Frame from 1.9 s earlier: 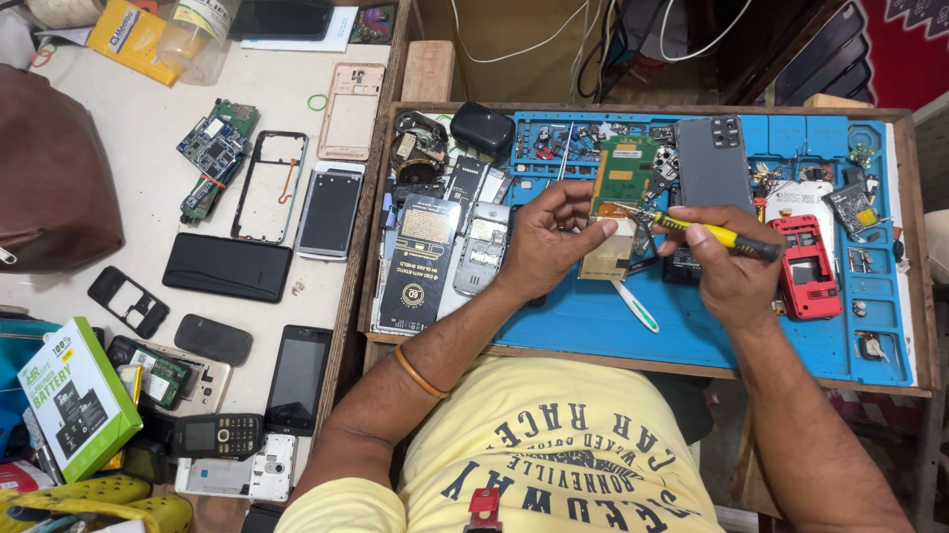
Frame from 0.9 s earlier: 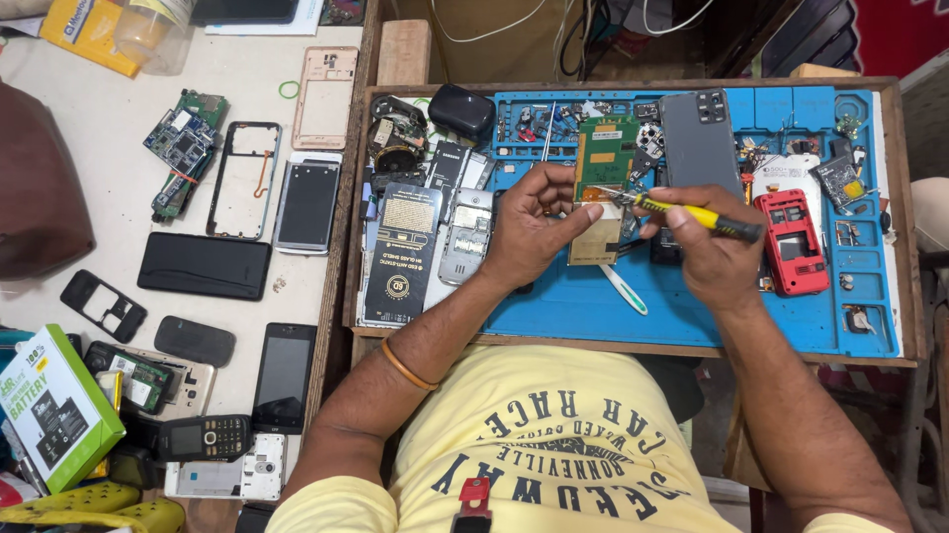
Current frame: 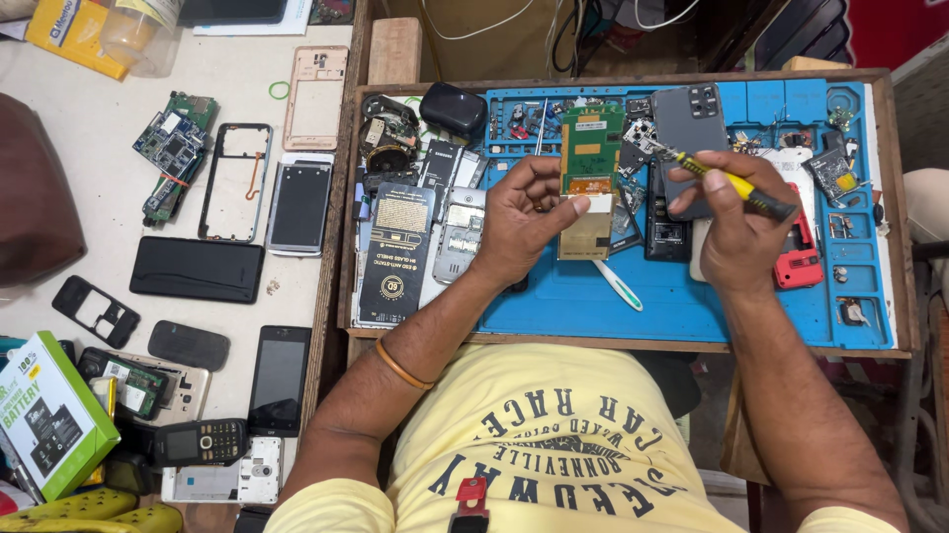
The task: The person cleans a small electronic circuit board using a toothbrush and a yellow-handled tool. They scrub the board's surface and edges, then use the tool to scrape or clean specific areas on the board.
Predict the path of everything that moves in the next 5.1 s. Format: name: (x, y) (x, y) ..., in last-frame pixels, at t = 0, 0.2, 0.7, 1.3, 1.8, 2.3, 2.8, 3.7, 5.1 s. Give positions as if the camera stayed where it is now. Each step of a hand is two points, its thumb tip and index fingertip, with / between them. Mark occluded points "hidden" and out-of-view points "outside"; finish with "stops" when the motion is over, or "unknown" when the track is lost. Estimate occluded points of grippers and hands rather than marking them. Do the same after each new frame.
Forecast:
green circuit board with attached screen: (589, 182) (587, 186) (585, 182) (574, 172) (563, 166) (562, 159) (566, 161) stops
yellow-handled screwdriver: (721, 176) (701, 189) (689, 194) (688, 196) (689, 196) (690, 192) (692, 191) (690, 186) (662, 207)
left hand: (582, 202)/(574, 175) (580, 203)/(575, 172) (577, 201)/(573, 165) (564, 184)/(561, 155) (554, 178)/(553, 150) (556, 175)/(550, 146) (561, 176)/(555, 151) (565, 182)/(562, 155) (556, 176)/(555, 142)
right hand: (714, 173)/(700, 165) (687, 186)/(675, 174) (673, 190)/(662, 178) (671, 192)/(663, 180) (672, 192)/(662, 182) (676, 189)/(664, 176) (675, 186)/(661, 175) (673, 180)/(661, 171) (651, 206)/(641, 180)

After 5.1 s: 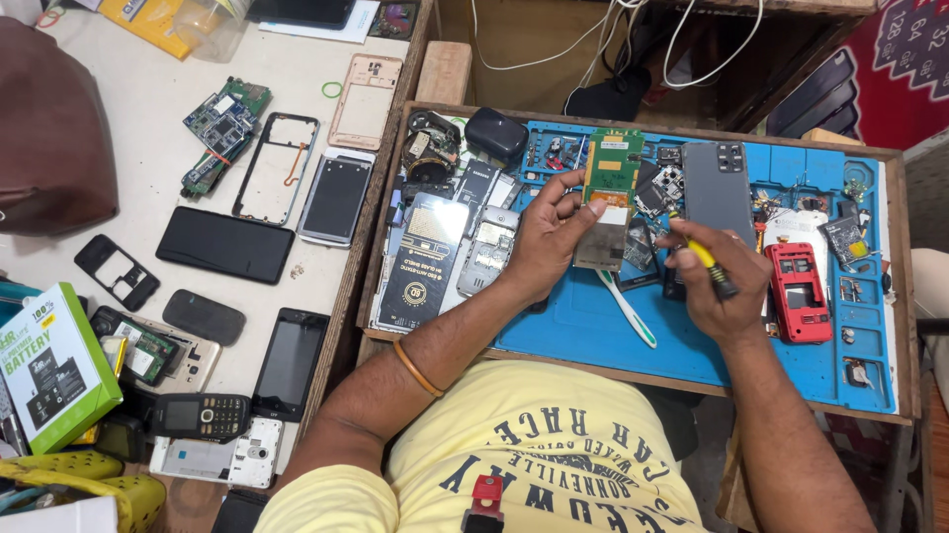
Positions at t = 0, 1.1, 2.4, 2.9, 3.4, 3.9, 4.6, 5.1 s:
yellow-handled screwdriver: (695, 247) (684, 261) (688, 255) (690, 257) (678, 259) (674, 257) (687, 254) (677, 262)
left hand: (597, 205)/(598, 174) (594, 211)/(589, 182) (606, 222)/(619, 195) (605, 223)/(619, 190) stops
right hand: (685, 244)/(677, 220) (663, 250)/(673, 229) stops

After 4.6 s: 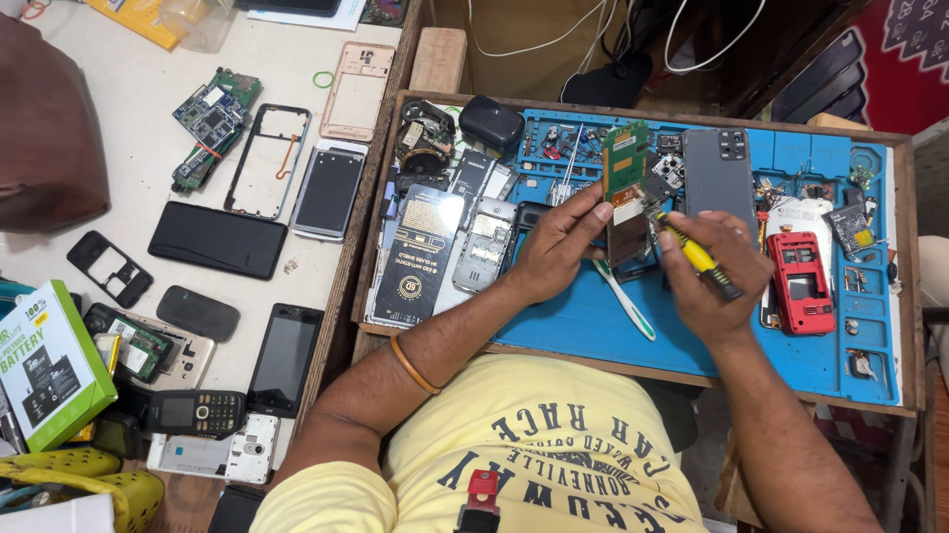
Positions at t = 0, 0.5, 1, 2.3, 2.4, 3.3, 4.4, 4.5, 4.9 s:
green circuit board with attached screen: (626, 194) (626, 194) (626, 194) (626, 192) (626, 193) (625, 197) (637, 202) (647, 210) (636, 207)
yellow-handled screwdriver: (690, 249) (679, 256) (685, 254) (685, 255) (698, 253) (743, 234) (716, 225) (714, 227) (703, 228)
left hand: (602, 210)/(622, 176) (602, 210)/(621, 176) (602, 210)/(620, 175) (599, 208)/(618, 175) (600, 208)/(617, 176) (593, 202)/(618, 188) (601, 209)/(629, 197) (608, 219)/(637, 206) (609, 211)/(632, 206)
right hand: (665, 236)/(675, 218) (661, 239)/(670, 222) (663, 238)/(671, 224) (667, 242)/(673, 224) (668, 240)/(677, 222) (717, 221)/(712, 206) (661, 233)/(687, 204) (670, 223)/(687, 206) (681, 221)/(676, 213)

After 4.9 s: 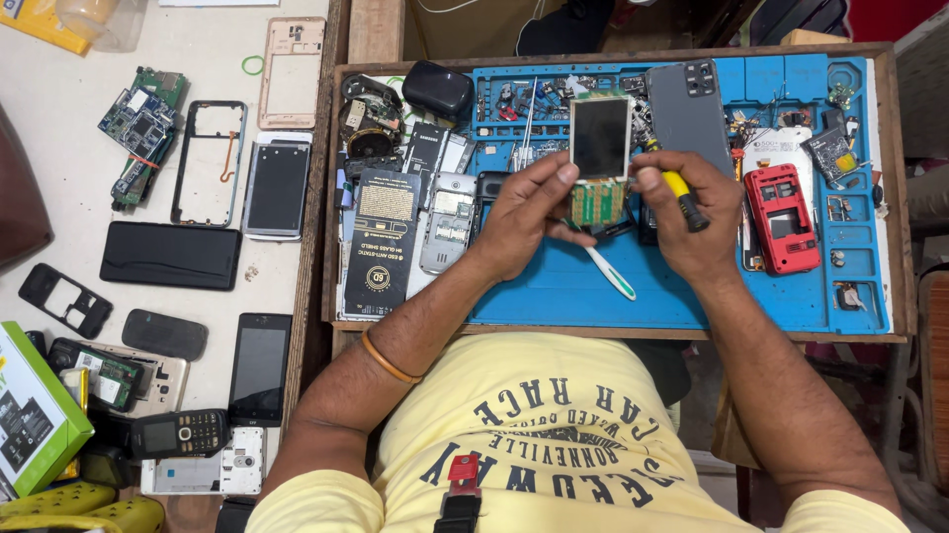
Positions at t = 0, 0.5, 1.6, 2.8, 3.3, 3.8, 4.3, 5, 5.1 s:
green circuit board with attached screen: (599, 161) (551, 130) (555, 128) (559, 130) (555, 130) (558, 132) stops
yellow-handled screwdriver: (670, 176) (639, 223) (635, 219) (620, 229) (627, 237) (624, 235) (631, 236) (629, 236) (624, 231)
left hand: (569, 170)/(596, 161) (531, 149)/(551, 141) (538, 149)/(557, 143) (541, 149)/(560, 150) (538, 148)/(556, 150) (539, 149)/(558, 145) (542, 151)/(562, 145) stops
right hand: (646, 172)/(642, 163) (620, 218)/(621, 188) (615, 211)/(612, 188) (596, 223)/(594, 199) (606, 228)/(598, 212) stops

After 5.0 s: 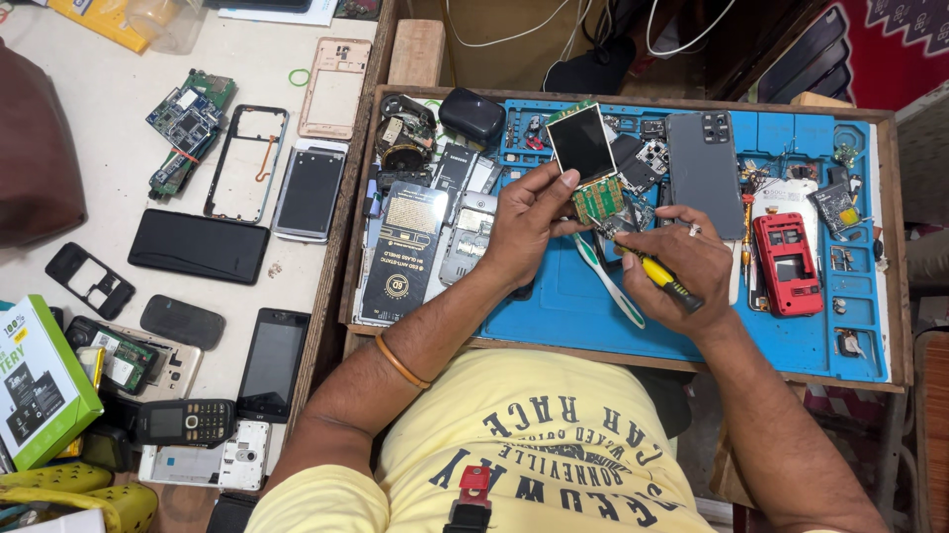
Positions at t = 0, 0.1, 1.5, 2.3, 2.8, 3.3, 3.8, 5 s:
right hand: (629, 252)/(623, 240) (628, 249)/(624, 235) (631, 247)/(627, 233) (630, 250)/(626, 235) (626, 250)/(623, 236) (637, 242)/(634, 224) stops

